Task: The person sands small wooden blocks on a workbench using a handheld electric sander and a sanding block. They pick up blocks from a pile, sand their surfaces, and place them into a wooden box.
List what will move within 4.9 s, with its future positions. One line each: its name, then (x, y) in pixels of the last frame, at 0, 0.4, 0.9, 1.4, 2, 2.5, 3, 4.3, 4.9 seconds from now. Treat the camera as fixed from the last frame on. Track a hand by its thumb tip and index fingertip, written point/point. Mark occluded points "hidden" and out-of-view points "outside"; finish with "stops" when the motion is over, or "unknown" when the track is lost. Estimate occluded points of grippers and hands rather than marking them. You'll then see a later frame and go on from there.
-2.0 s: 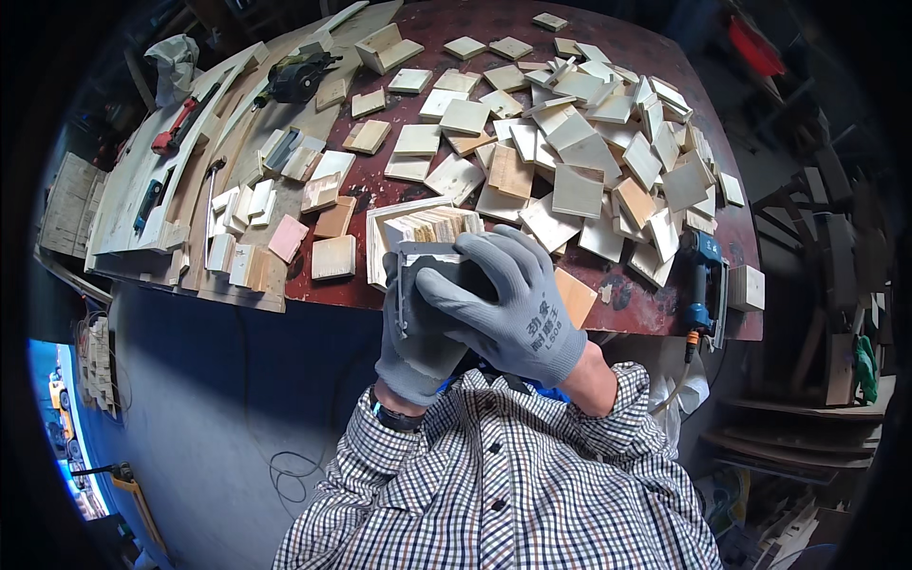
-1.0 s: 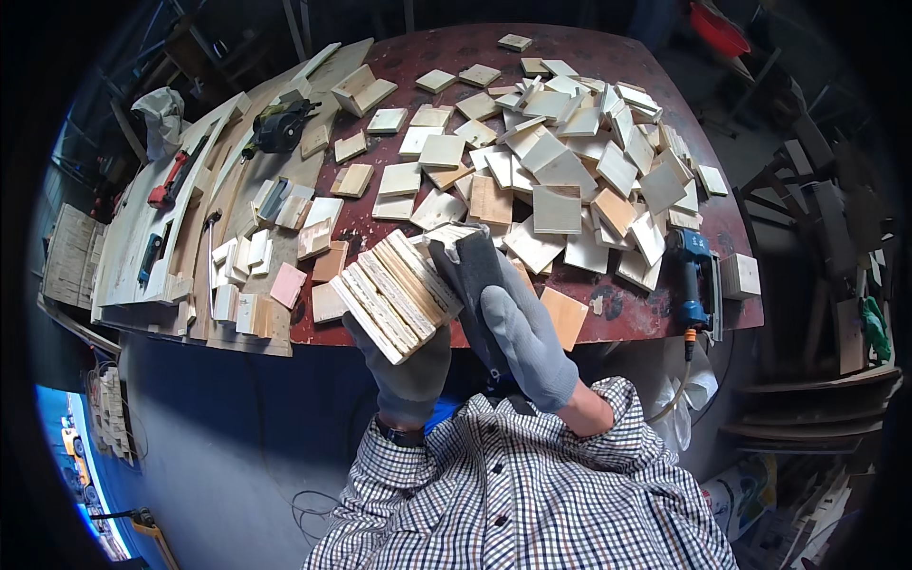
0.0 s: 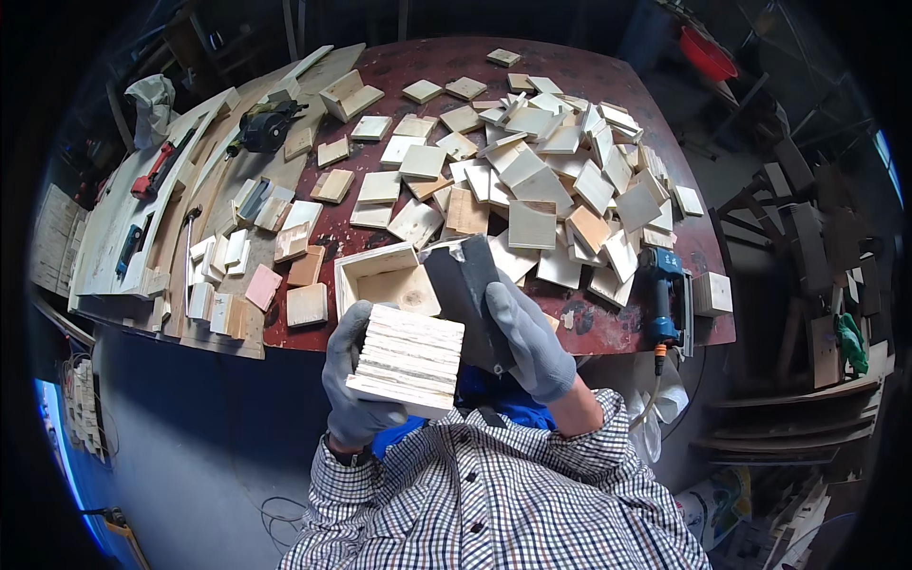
layered plywood block: (409, 361) (354, 353) (341, 354) (356, 355) (416, 366) (440, 380) (443, 382) (414, 363) (425, 375)
dark sandpaper sanding block: (470, 302) (463, 349) (464, 346) (483, 334) (480, 317) (479, 305) (473, 307) (500, 315) (470, 326)
left hand: (405, 421)/(355, 304) (345, 403)/(302, 308) (326, 395)/(313, 318) (334, 395)/(309, 303) (396, 412)/(352, 300) (442, 408)/(422, 365) (442, 409)/(438, 392) (420, 387)/(419, 376) (424, 392)/(421, 391)
right hand: (507, 299)/(467, 276) (471, 347)/(446, 311) (477, 324)/(439, 300) (500, 323)/(459, 304) (506, 306)/(463, 281) (472, 322)/(466, 258) (471, 323)/(463, 257) (493, 350)/(488, 271) (472, 362)/(460, 280)

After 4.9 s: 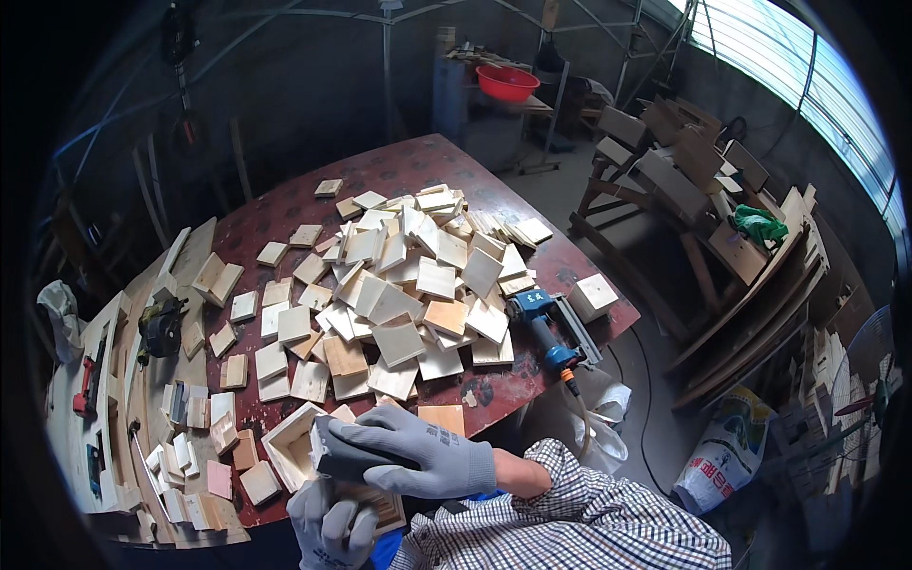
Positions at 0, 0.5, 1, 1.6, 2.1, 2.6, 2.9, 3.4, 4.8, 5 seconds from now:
layered plywood block: (362, 502) (363, 506) (348, 499) (335, 506) (333, 501) (352, 497) (358, 510) (353, 522) (323, 476) (333, 480)
dark sandpaper sanding block: (365, 455) (365, 453) (348, 445) (355, 474) (349, 435) (364, 450) (356, 488) (358, 501) (342, 453) (351, 386)
left hand: (373, 514)/(361, 515) (373, 518)/(375, 518) (384, 524)/(386, 527) (376, 520)/(350, 534) (379, 519)/(327, 527) (382, 513)/(318, 494) (363, 499)/(326, 482) (334, 510)/(316, 483) (389, 490)/(340, 458) (394, 492)/(354, 457)
right hand: (378, 481)/(342, 424) (376, 475)/(342, 427) (378, 476)/(338, 415) (378, 504)/(343, 438) (365, 461)/(343, 407) (390, 482)/(354, 434) (394, 517)/(342, 478) (404, 514)/(345, 474) (362, 483)/(337, 421) (352, 403)/(346, 354)

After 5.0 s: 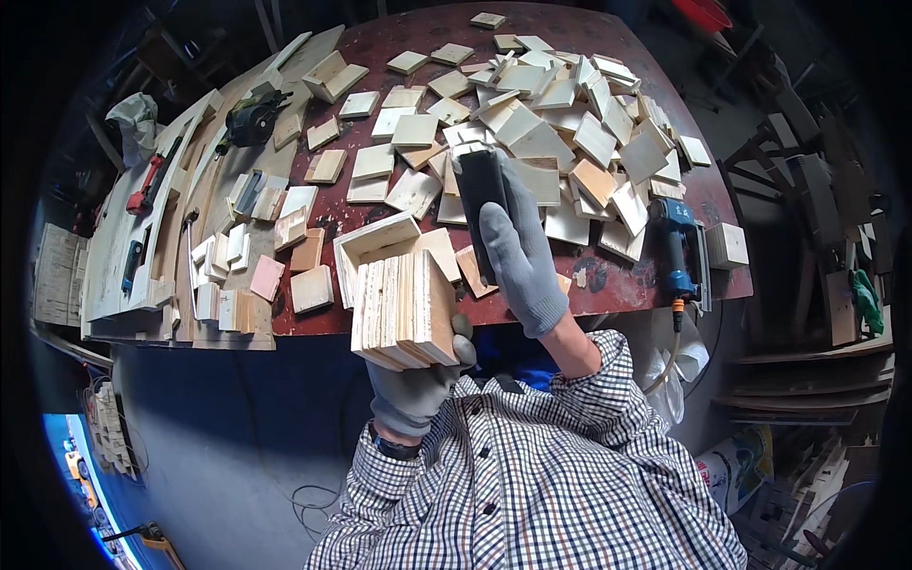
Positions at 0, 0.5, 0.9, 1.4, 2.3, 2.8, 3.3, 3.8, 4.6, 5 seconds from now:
layered plywood block: (405, 309) (417, 316) (416, 327) (430, 318) (409, 322) (395, 309) (400, 286) (394, 284) (387, 285) (386, 294)
dark sandpaper sanding block: (483, 204) (483, 234) (499, 211) (518, 230) (487, 279) (505, 287) (441, 294) (429, 304) (467, 291) (492, 283)
left hand: (470, 346)/(440, 291) (383, 308)/(446, 287) (388, 318)/(452, 300) (420, 329)/(415, 295) (400, 332)/(383, 287) (391, 328)/(365, 282) (396, 307)/(389, 283) (401, 307)/(373, 278) (366, 302)/(371, 278) (342, 307)/(372, 275)
right hand: (480, 222)/(489, 167) (483, 290)/(492, 204) (483, 263)/(504, 180) (515, 257)/(517, 187) (493, 325)/(474, 269) (507, 329)/(495, 272) (450, 340)/(450, 274) (447, 352)/(430, 299) (469, 343)/(468, 280) (487, 334)/(497, 269)

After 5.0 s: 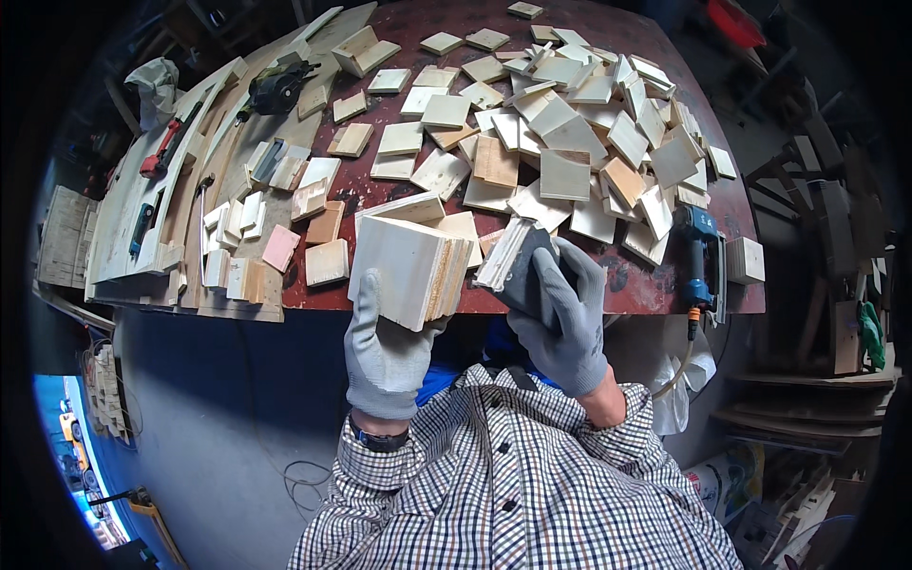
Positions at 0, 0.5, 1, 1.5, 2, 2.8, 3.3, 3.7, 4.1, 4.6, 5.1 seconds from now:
layered plywood block: (409, 272) (391, 282) (381, 280) (367, 296) (392, 316) (405, 327) (396, 313) (408, 316) (391, 312) (408, 333) (363, 332)
dark sandpaper sanding block: (520, 271) (572, 249) (456, 298) (449, 301) (452, 321) (460, 302) (428, 319) (471, 320) (467, 298) (539, 270) (522, 259)
left hand: (362, 281)/(395, 251) (347, 297)/(395, 258) (342, 290)/(384, 254) (356, 288)/(385, 252) (416, 319)/(401, 281) (336, 310)/(408, 271) (360, 309)/(396, 270) (368, 343)/(397, 258) (404, 372)/(351, 270) (396, 401)/(370, 271) (341, 319)/(382, 263)
right hand: (508, 323)/(528, 257) (570, 246)/(572, 208) (461, 343)/(475, 263) (460, 359)/(467, 272) (465, 378)/(466, 289) (477, 347)/(476, 271) (451, 387)/(435, 313) (479, 381)/(474, 304) (498, 356)/(470, 256) (537, 304)/(538, 222) (527, 297)/(537, 211)

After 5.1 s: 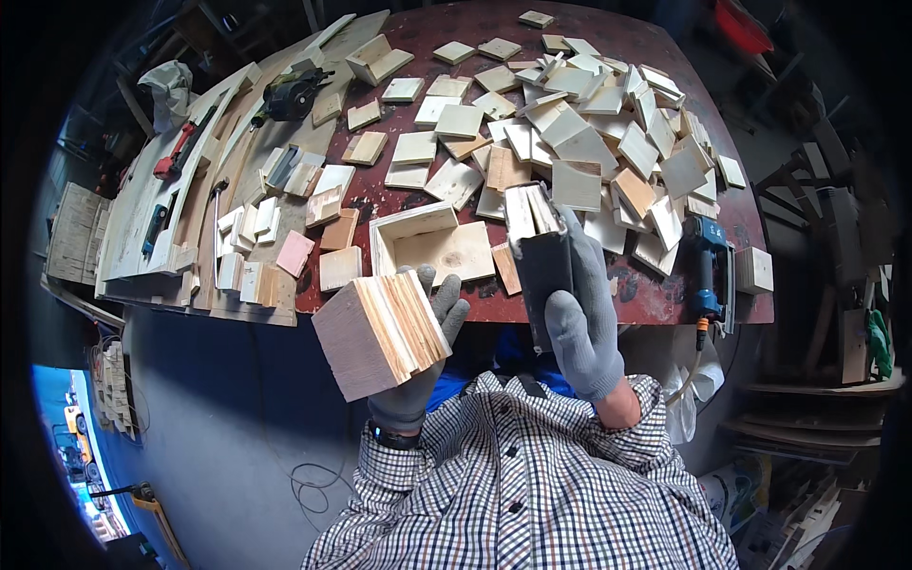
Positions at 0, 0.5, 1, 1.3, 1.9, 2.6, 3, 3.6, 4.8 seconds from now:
layered plywood block: (380, 333) (391, 326) (381, 319) (413, 291) (457, 277) (455, 264) (453, 261) (458, 270) (445, 298)
dark sandpaper sanding block: (542, 268) (515, 305) (513, 338) (486, 299) (504, 237) (507, 274) (487, 288) (518, 262) (564, 260)
left hand: (360, 320)/(402, 266) (443, 316)/(430, 266) (343, 302)/(384, 254) (387, 304)/(402, 255) (400, 277)/(453, 244) (415, 272)/(472, 253) (407, 274)/(462, 254) (417, 277)/(465, 262) (394, 313)/(417, 266)
right hand: (545, 305)/(557, 222) (520, 327)/(518, 262) (529, 362)/(515, 295) (501, 308)/(497, 247) (489, 294)/(523, 213) (501, 312)/(503, 265) (508, 310)/(490, 292) (510, 306)/(522, 248) (556, 280)/(571, 219)

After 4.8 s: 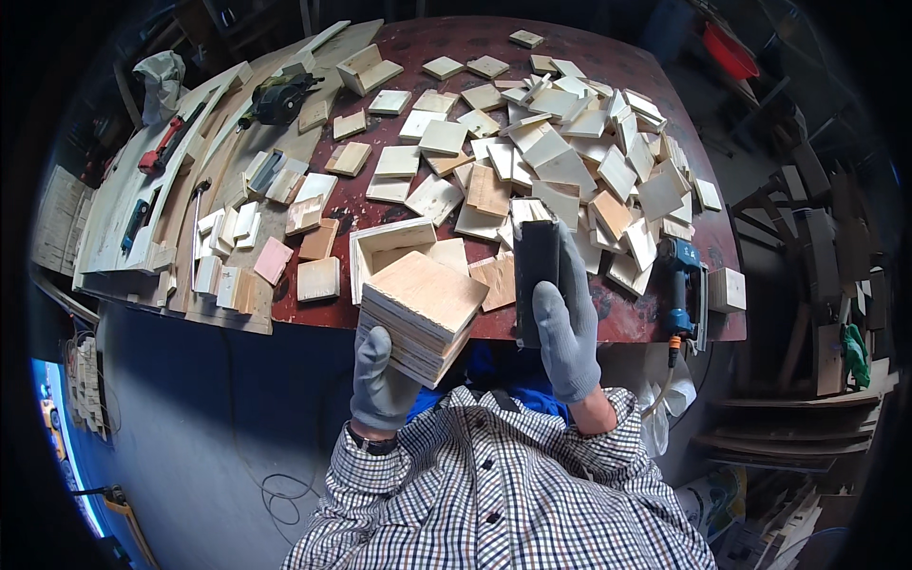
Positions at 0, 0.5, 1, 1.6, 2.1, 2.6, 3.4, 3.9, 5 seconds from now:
layered plywood block: (420, 316) (400, 326) (491, 353) (477, 383) (456, 350) (445, 337) (408, 329) (409, 316) (387, 321)
dark sandpaper sanding block: (537, 282) (512, 353) (500, 304) (538, 310) (499, 289) (478, 285) (522, 282) (474, 276) (435, 316)
left hand: (371, 330)/(394, 284) (421, 366)/(360, 295) (499, 418)/(439, 310) (484, 418)/(463, 308) (471, 366)/(436, 308) (472, 347)/(412, 285) (398, 352)/(393, 302) (360, 326)/(414, 295) (458, 361)/(421, 306)
right hand: (529, 302)/(545, 243) (531, 394)/(522, 321) (535, 354)/(501, 310) (538, 354)/(561, 288) (501, 344)/(514, 264) (477, 344)/(495, 256) (526, 300)/(533, 244) (480, 318)/(493, 245) (444, 363)/(448, 286)

